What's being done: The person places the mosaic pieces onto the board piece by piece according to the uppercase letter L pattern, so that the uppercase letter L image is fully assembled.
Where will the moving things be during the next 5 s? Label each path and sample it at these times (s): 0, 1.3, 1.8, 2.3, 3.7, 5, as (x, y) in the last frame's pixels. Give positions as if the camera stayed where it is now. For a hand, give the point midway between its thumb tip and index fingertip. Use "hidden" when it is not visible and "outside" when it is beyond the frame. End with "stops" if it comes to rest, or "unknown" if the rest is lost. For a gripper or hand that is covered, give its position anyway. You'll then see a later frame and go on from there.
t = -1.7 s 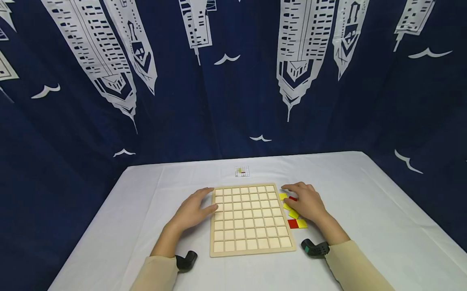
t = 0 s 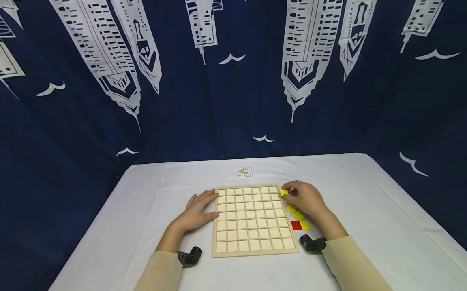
yellow square tile: (284, 192) (257, 194) (244, 197) (240, 198) stops
right hand: (288, 193) (260, 196) (248, 199) (244, 200) (244, 199) (293, 197)

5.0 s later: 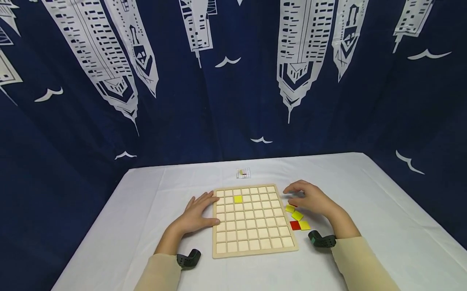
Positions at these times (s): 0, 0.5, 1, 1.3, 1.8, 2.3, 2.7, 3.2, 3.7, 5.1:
yellow square tile: (290, 209) (290, 209) (289, 207) (290, 207) (289, 202) (282, 199) (278, 195) (266, 194) (256, 197) (243, 207)
right hand: (291, 197) (293, 206) (292, 208) (292, 208) (292, 203) (285, 200) (281, 196) (272, 196) (263, 199) (249, 209)

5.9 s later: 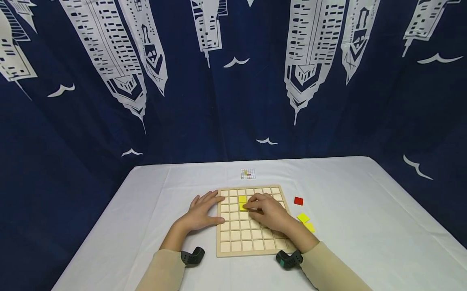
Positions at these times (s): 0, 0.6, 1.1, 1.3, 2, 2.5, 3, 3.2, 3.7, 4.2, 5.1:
yellow square tile: (303, 217) (303, 217) (303, 217) (303, 217) (302, 218) (299, 216) (297, 214) (294, 210) (287, 206) (275, 204) (255, 212)
right hand: (251, 210) (264, 209) (293, 203) (301, 206) (309, 219) (306, 217) (304, 215) (301, 212) (294, 206) (282, 205) (261, 213)

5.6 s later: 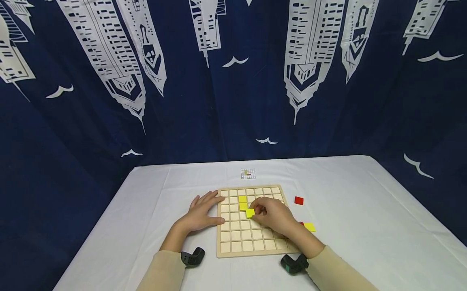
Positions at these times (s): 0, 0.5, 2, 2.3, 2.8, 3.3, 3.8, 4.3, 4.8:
right hand: (257, 214) (255, 215) (258, 213) (270, 207) (293, 208) (305, 217) (310, 224) (308, 226) (306, 222)

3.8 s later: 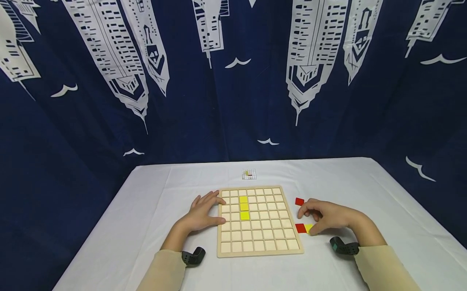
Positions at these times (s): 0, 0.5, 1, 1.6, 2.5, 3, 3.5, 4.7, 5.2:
yellow square tile: (309, 229) (309, 228) (307, 220) (306, 217) (293, 210) (285, 210) (270, 211) (249, 224) (247, 225)
red square tile: (301, 228) (301, 228) (298, 222) stops
right hand: (311, 226) (309, 227) (307, 223) (305, 219) (294, 212) (287, 212) (272, 213) (254, 226) (252, 228)

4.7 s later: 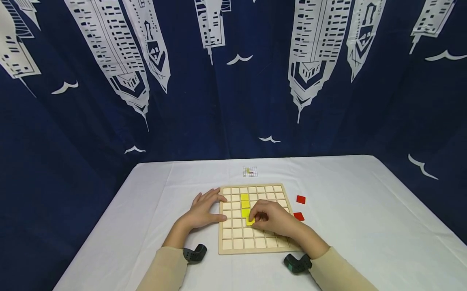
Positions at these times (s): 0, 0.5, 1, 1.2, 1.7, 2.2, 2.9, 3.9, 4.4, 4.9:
red square tile: (301, 199) (301, 199) (301, 199) (301, 199) (301, 199) (301, 199) (301, 199) (288, 200) (276, 204) (268, 213)
right hand: (256, 224) (254, 225) (253, 225) (257, 220) (293, 194) (304, 198) (305, 199) (292, 200) (281, 205) (271, 213)

